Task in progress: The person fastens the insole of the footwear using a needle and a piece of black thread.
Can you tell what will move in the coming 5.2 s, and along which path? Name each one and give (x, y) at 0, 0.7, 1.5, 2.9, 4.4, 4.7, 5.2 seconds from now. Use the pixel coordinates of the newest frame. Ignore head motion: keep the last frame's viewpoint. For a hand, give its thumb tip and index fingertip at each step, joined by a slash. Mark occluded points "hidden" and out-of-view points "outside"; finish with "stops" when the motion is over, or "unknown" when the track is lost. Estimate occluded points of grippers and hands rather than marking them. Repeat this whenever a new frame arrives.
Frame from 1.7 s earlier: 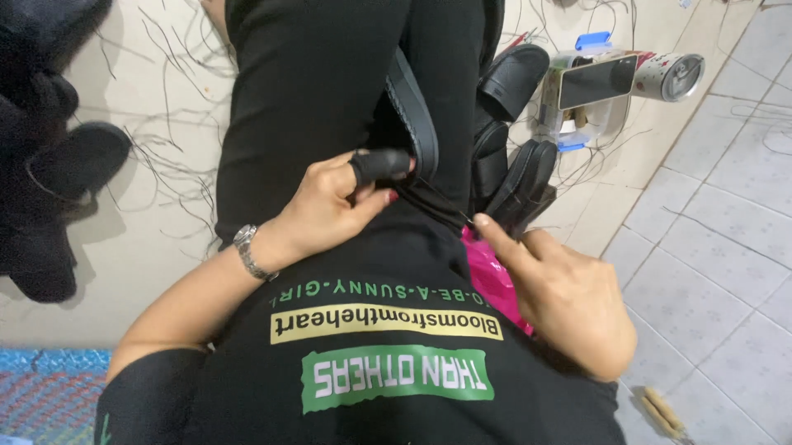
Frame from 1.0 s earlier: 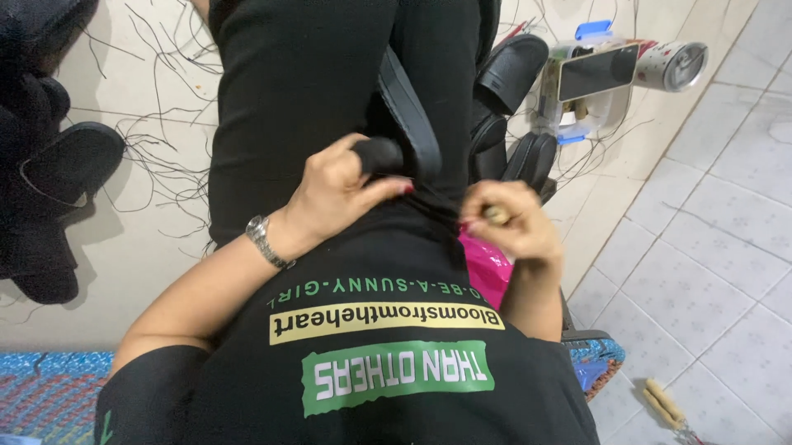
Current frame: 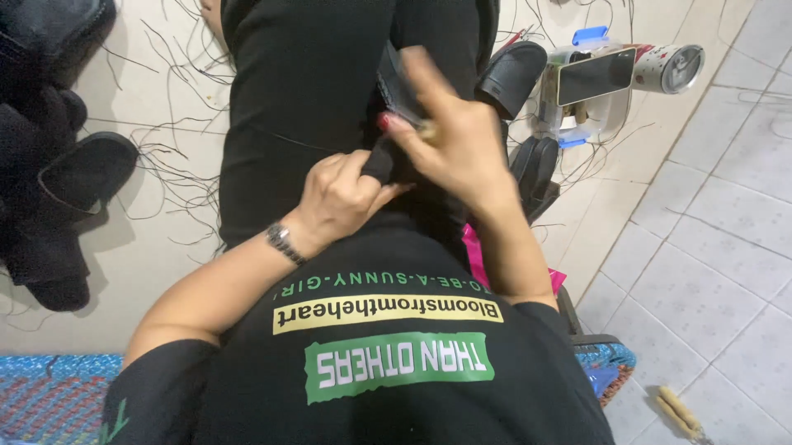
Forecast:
black slide sandal: (392, 84) (406, 67) (406, 67) (402, 69) (396, 76) (401, 70) (399, 79)
wooden-handled needle awl: (426, 129) (460, 181) (465, 173) (449, 177) (486, 233) (467, 209) (475, 185)
black sewing thread: (324, 147) (411, 164) hidden (385, 153) (424, 186) (409, 189) (393, 174)
left hand: (412, 183)/(361, 192) (387, 131)/(353, 150) unknown
right hand: (391, 123)/(408, 55) (420, 164)/(421, 176) (467, 177)/(435, 151) (436, 186)/(419, 153) (474, 234)/(462, 198) (422, 218)/(427, 218) (440, 192)/(435, 191)

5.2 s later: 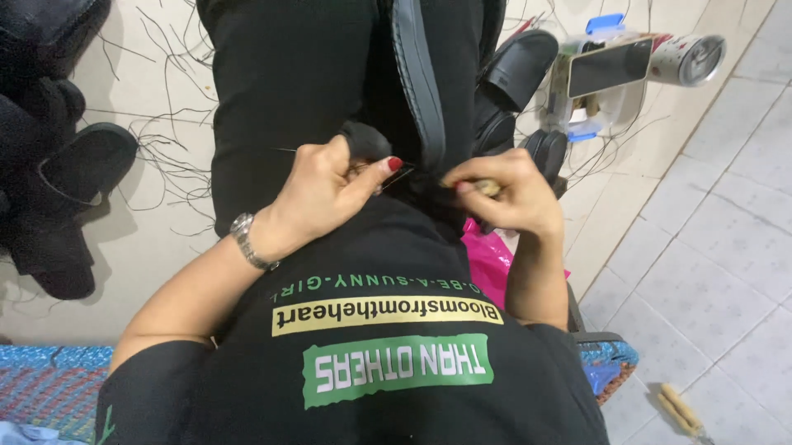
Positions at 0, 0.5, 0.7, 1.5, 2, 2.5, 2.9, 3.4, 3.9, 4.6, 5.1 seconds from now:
black slide sandal: (418, 82) (418, 82) (418, 82) (418, 82) (404, 85) (400, 85) (402, 73) (410, 85) (410, 85) (411, 88) (406, 106)
wooden-handled needle awl: (486, 187) (761, 210) (507, 196) (485, 190) (470, 186) (452, 186) (441, 182) (432, 189) (432, 185) (487, 226) (495, 205)
black sewing thread: (402, 174) (345, 126) (297, 120) (328, 151) (388, 167) (385, 164) (384, 165) (393, 171) (396, 175) (422, 203) (442, 202)
left hand: (392, 167)/(384, 164) (169, 32)/(105, 68) (369, 163)/(351, 168) (267, 102)/(250, 118) (399, 201)/(373, 117) (409, 190)/(354, 150) (411, 185)/(353, 157) (389, 193)/(365, 152) (385, 188)/(383, 170) (400, 181)/(399, 157) (409, 188)/(406, 179)
right hand: (450, 193)/(444, 192) (759, 173)/(781, 178) (484, 176)/(508, 142) (458, 245)/(426, 232) (471, 193)/(429, 165) (447, 192)/(416, 168) (453, 191)/(431, 177) (438, 202)/(426, 179) (441, 194)/(432, 182) (438, 230)/(444, 220) (463, 221)/(470, 220)

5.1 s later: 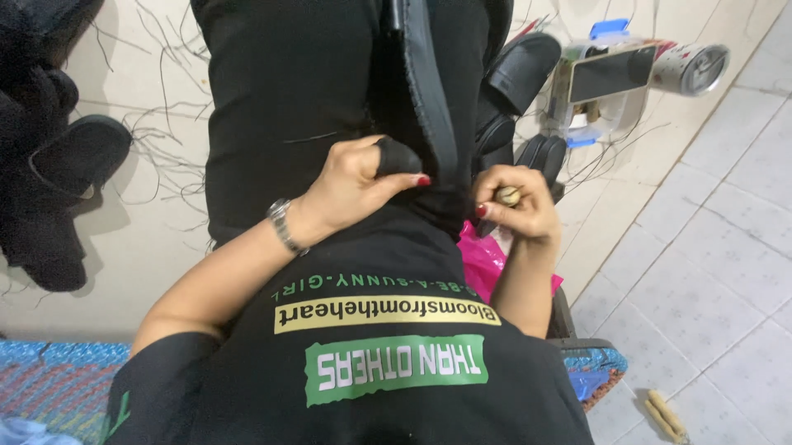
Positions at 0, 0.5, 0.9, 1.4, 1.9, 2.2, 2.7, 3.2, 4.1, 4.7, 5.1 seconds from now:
wooden-handled needle awl: (507, 195) (618, 237) (468, 200) (458, 226) (475, 183) (472, 183) (456, 181) (440, 176) (494, 222) (500, 202) (493, 210)
black sewing thread: (453, 189) (367, 133) (419, 177) (418, 193) (404, 175) (395, 164) (393, 170) (394, 159) (429, 196) (433, 205) (408, 175)
left hand: (420, 174)/(418, 163) (310, 110)/(250, 132) (404, 168)/(364, 178) (402, 164)/(354, 175) unknown
right hand: (473, 210)/(480, 210) (636, 207)/(648, 202) (431, 192)/(437, 173) (412, 223)/(409, 218) (470, 190)/(437, 163) (467, 199)/(431, 162) (450, 183)/(423, 169) (438, 190)/(437, 166) (449, 232)/(452, 222) (462, 216)/(466, 218) (442, 212)/(444, 208)

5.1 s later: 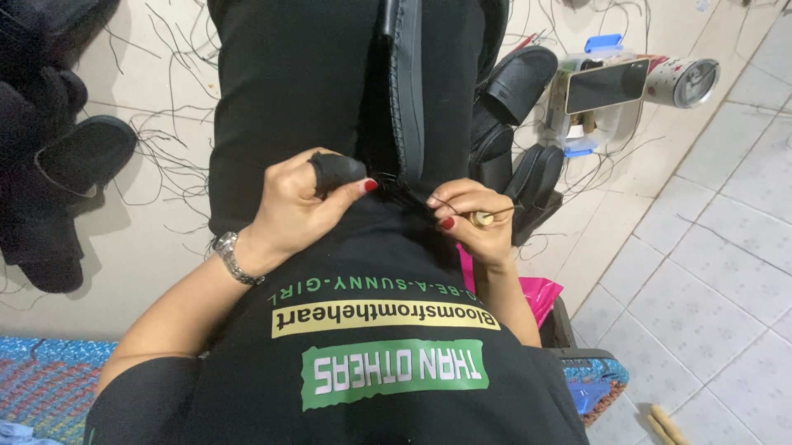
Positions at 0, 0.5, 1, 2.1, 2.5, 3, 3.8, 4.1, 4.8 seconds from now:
wooden-handled needle awl: (483, 218) (457, 216) (690, 204) (458, 194) (456, 192) (420, 184) (404, 183) (440, 200) (478, 202)
black sewing thread: (398, 183) (389, 182) (337, 143) (329, 166) (387, 175) (385, 173) (380, 183) (395, 196) (415, 200)
left hand: (365, 177)/(359, 173) (362, 182)/(352, 197) (208, 81)/(189, 77) (128, 77)/(87, 108) (406, 196)/(358, 169) (411, 199)/(352, 173) (372, 200)/(374, 182) (391, 222)/(378, 168) (395, 186)/(397, 147)
right hand: (433, 219)/(434, 215) (430, 218)/(413, 208) (654, 160)/(706, 157) (452, 203)/(427, 176) (454, 208)/(420, 167) (420, 198)/(407, 174) (430, 191)/(413, 184) (449, 218)/(416, 191) (431, 220)/(436, 213)

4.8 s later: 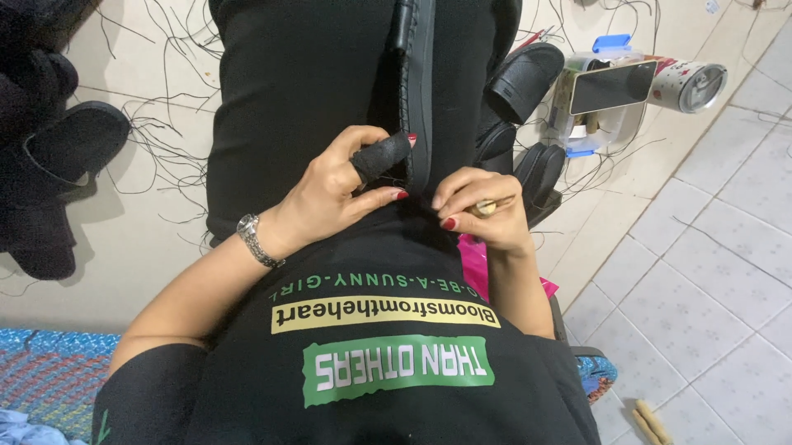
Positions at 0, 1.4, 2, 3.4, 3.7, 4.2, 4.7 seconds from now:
black slide sandal: (418, 89) (407, 78) (397, 80) (370, 84) (372, 84) (376, 98) (382, 106)
wooden-handled needle awl: (485, 208) (509, 208) (484, 210) (394, 185) (394, 188) (378, 193) (361, 197)
black sewing thread: (421, 204) (439, 198) (413, 194) (385, 136) (387, 140) (396, 153) (278, 159)
left hand: (400, 188)/(403, 148) (414, 190)/(372, 164) (386, 201)/(358, 149) (346, 190)/(318, 184) (345, 192)/(317, 187) (357, 196)/(332, 190) (356, 202)/(334, 200)
right hand: (437, 225)/(442, 217) (457, 202)/(463, 198) (440, 230)/(448, 188) (388, 200)/(359, 172) (386, 200)/(358, 173) (378, 203)/(352, 183) (368, 194)/(341, 177)

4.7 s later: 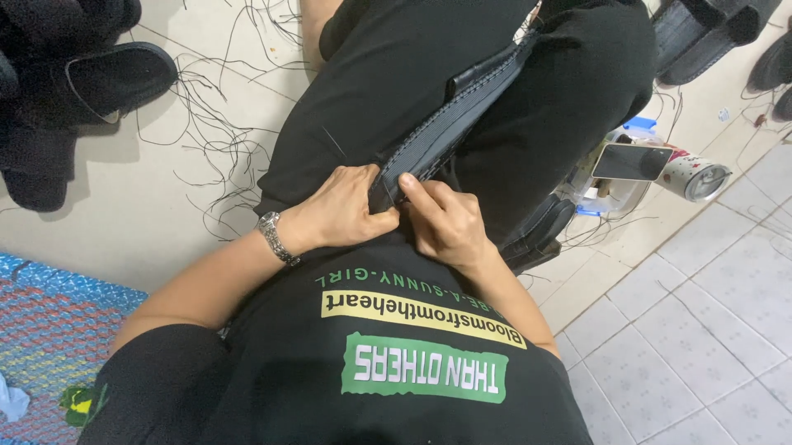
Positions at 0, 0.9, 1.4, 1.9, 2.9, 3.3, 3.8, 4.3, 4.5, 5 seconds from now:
black slide sandal: (448, 120) (459, 111) (456, 106) (453, 104) (432, 103) (465, 104) (462, 107) (458, 108) stops
wooden-handled needle awl: (413, 201) (435, 197) (418, 195) (458, 220) (619, 282) (490, 221) (468, 208) (444, 198) (436, 198) (428, 195)
black sewing thread: (334, 143) (381, 195) (390, 175) (425, 195) (446, 197) (311, 129) (387, 195) (378, 195) stops
left hand: (402, 205)/(375, 197) (363, 219)/(377, 186) (381, 189)/(375, 175) (396, 195)/(375, 164) (385, 179)/(359, 155) (247, 119)/(219, 107) (404, 211)/(372, 199) (394, 206)/(366, 204) stops
right hand: (417, 200)/(402, 179) (432, 204)/(430, 183) (422, 199)/(415, 186) (464, 235)/(447, 205) (644, 302)/(632, 298) (497, 233)/(489, 199) (457, 214)/(441, 187) (432, 203)/(419, 179) (434, 204)/(433, 170) (427, 200)/(413, 169)

